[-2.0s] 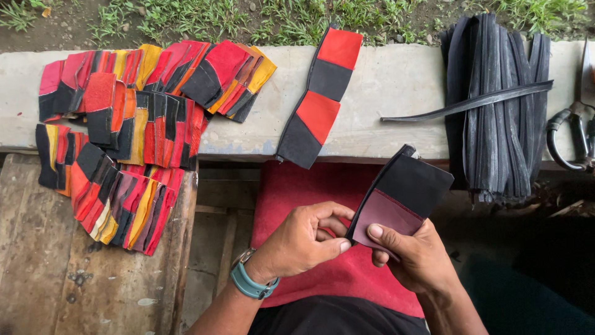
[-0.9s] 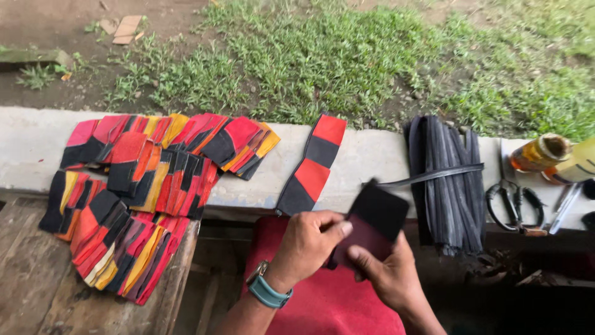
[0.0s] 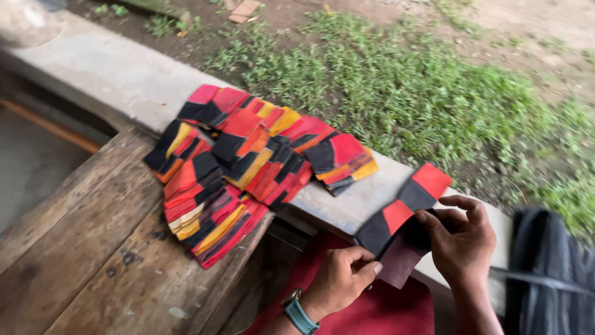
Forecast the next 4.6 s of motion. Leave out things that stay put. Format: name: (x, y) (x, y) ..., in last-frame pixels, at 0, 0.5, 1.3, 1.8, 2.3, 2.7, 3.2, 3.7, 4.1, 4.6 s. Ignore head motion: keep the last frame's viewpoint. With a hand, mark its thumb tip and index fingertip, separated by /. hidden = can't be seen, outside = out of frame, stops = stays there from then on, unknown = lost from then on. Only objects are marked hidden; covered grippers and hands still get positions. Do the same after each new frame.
black and maroon leather panel with zipper: (405, 249) (355, 229) (396, 228) (389, 250) (406, 230) (404, 234) (404, 239) (403, 241) (408, 233) (403, 234)
red and black leather panel: (335, 154) (325, 151) (366, 124) (358, 149) (406, 309) (395, 310) (393, 313) (387, 307) (393, 297) (386, 300)
left hand: (378, 265)/(374, 266) (333, 249)/(332, 256) (376, 247)/(375, 254) (368, 262)/(362, 265) (384, 264)/(386, 268) (381, 266)/(387, 270) (380, 268)/(382, 270) (385, 263)/(374, 268) (370, 276)/(375, 272) (373, 267)/(368, 272)
right hand: (423, 215)/(444, 203) (345, 157)/(328, 144) (397, 129)/(399, 123) (374, 148)/(373, 146) (416, 286)/(414, 282) (398, 283)/(398, 283) (394, 283)/(393, 280) (389, 288)/(387, 274) (389, 285)/(385, 269) (385, 290)/(382, 273)

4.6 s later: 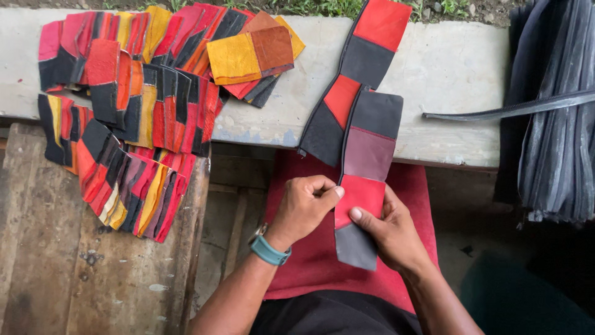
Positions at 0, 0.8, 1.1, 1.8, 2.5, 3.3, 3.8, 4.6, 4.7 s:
black and maroon leather panel with zipper: (372, 135) (376, 129) (379, 127) (380, 127) (385, 122) (392, 125) (418, 135) outside outside
red and black leather panel: (359, 221) (358, 211) (359, 208) (356, 205) (359, 200) (365, 207) (381, 215) (444, 115) (426, 109)
left hand: (337, 189)/(336, 193) (325, 216)/(335, 204) (324, 228)/(333, 215) (324, 225)/(331, 224) (327, 238)/(325, 213) (340, 223)/(335, 235) (369, 199)/(352, 208) (437, 56)/(434, 69) (417, 57)/(419, 68)
right hand: (353, 214)/(354, 189) (349, 222)/(344, 196) (349, 218)/(348, 196) (342, 230)/(336, 222) (342, 224)/(343, 216) (347, 232)/(353, 216) (360, 247)/(361, 234) (419, 159)/(434, 111) (411, 149)/(425, 109)

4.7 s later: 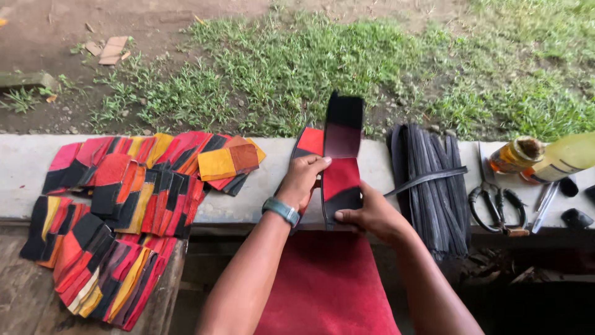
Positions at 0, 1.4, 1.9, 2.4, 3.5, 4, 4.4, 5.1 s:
black and maroon leather panel with zipper: (343, 127) (322, 126) (324, 125) (325, 126) (331, 128) (354, 183) (325, 180) (309, 142)
red and black leather panel: (341, 190) (334, 177) (337, 176) (338, 178) (333, 174) (323, 250) (307, 246) (300, 198)
left hand: (329, 160)/(332, 166) (330, 153)/(322, 156) (330, 153)/(322, 157) (330, 151)/(321, 155) (326, 151)/(317, 157) (321, 222)/(314, 230) (290, 236)/(286, 233) (301, 159)/(293, 159)
right hand: (335, 216)/(341, 190) (316, 216)/(319, 187) (309, 206)/(320, 174) (314, 203)/(320, 175) (361, 207)/(377, 179) (337, 202)/(337, 190) (314, 195)/(314, 182) (302, 219)/(306, 198)

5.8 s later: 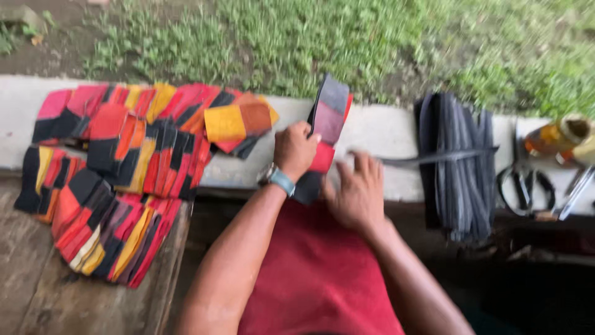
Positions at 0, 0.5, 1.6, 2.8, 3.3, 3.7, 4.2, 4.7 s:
black and maroon leather panel with zipper: (330, 110) (332, 99) (331, 110) (344, 103) stops
black zipper strip: (433, 158) (433, 158) (433, 158) (254, 247) (248, 239) (238, 228) (327, 215) (341, 216)
yellow and brown leather panel: (238, 121) (238, 121) (238, 121) (238, 121) (248, 118) (255, 84) (401, 236) (385, 258)
left hand: (320, 133)/(309, 132) (319, 124)/(312, 123) (322, 136)/(309, 114) (242, 274)/(246, 277) (234, 259)/(245, 253) (236, 238)/(243, 236) (333, 208)/(338, 202) (349, 216)/(359, 204)
right hand: (322, 180)/(331, 159) (320, 194)/(325, 169) (439, 179)/(441, 160) (276, 167)/(265, 127) (279, 130)/(265, 109) (290, 107)/(293, 94) (415, 220)/(407, 201) (372, 222)/(387, 171)

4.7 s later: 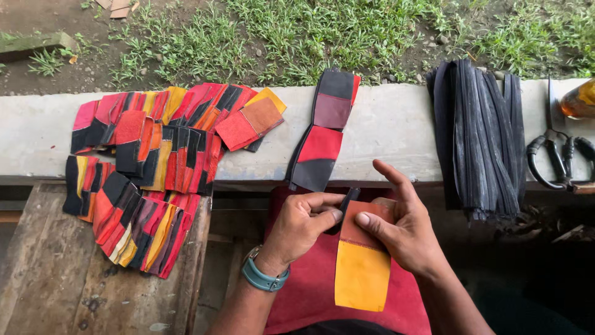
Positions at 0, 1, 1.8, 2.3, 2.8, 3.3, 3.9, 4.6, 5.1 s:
black zipper strip: (343, 212) (339, 225) (340, 233) (338, 231) (338, 252) (340, 252) (342, 235) (345, 244) (339, 250)
yellow and brown leather panel: (364, 253) (364, 249) (365, 250) (362, 235) (361, 238) (366, 238) (368, 233) (370, 229) (367, 240)
left hand: (337, 212)/(349, 199) (341, 210)/(346, 204) (341, 213)/(348, 209) (346, 197)/(344, 199) (351, 199)/(347, 206) (354, 200)/(350, 207) (353, 194)/(350, 205) stops
right hand: (359, 217)/(376, 165) (357, 217)/(368, 186) (360, 214)/(369, 189) (388, 195)/(376, 205) (371, 202)/(369, 201) (377, 203)/(379, 194) (383, 194)/(395, 164) (389, 180)/(391, 160) (373, 222)/(364, 201)

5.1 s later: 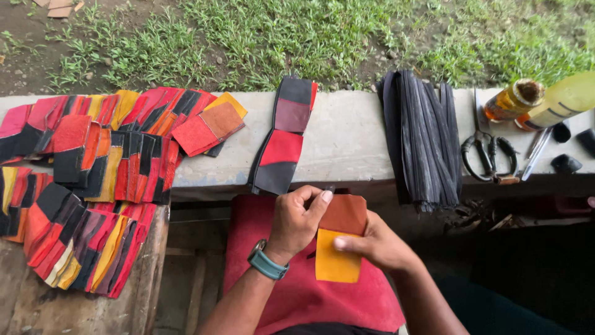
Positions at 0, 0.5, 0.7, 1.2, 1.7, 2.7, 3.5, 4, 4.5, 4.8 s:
black zipper strip: (313, 249) (330, 227) (331, 226) (326, 230) (339, 227) (329, 243) (330, 239) (321, 252) (312, 263) (295, 277)
yellow and brown leather panel: (340, 236) (363, 235) (359, 237) (353, 243) (368, 231) (361, 227) (369, 218) (355, 211) (346, 232) (338, 249)
left hand: (327, 193)/(325, 201) (324, 226)/(334, 212) (325, 231)/(336, 214) (331, 216)/(333, 216) (333, 230)/(345, 215) (330, 231)/(331, 237) (331, 251)/(336, 229) (326, 233)/(320, 238) (330, 212)/(325, 215) (337, 220)/(331, 220)
right hand: (345, 219)/(337, 199) (357, 227)/(345, 224) (353, 227)/(344, 220) (346, 236)/(338, 221) (363, 242)/(349, 230) (350, 238)/(345, 227) (355, 229)/(355, 215) (342, 224)/(344, 207) (334, 246)/(331, 226) (347, 226)/(364, 179)

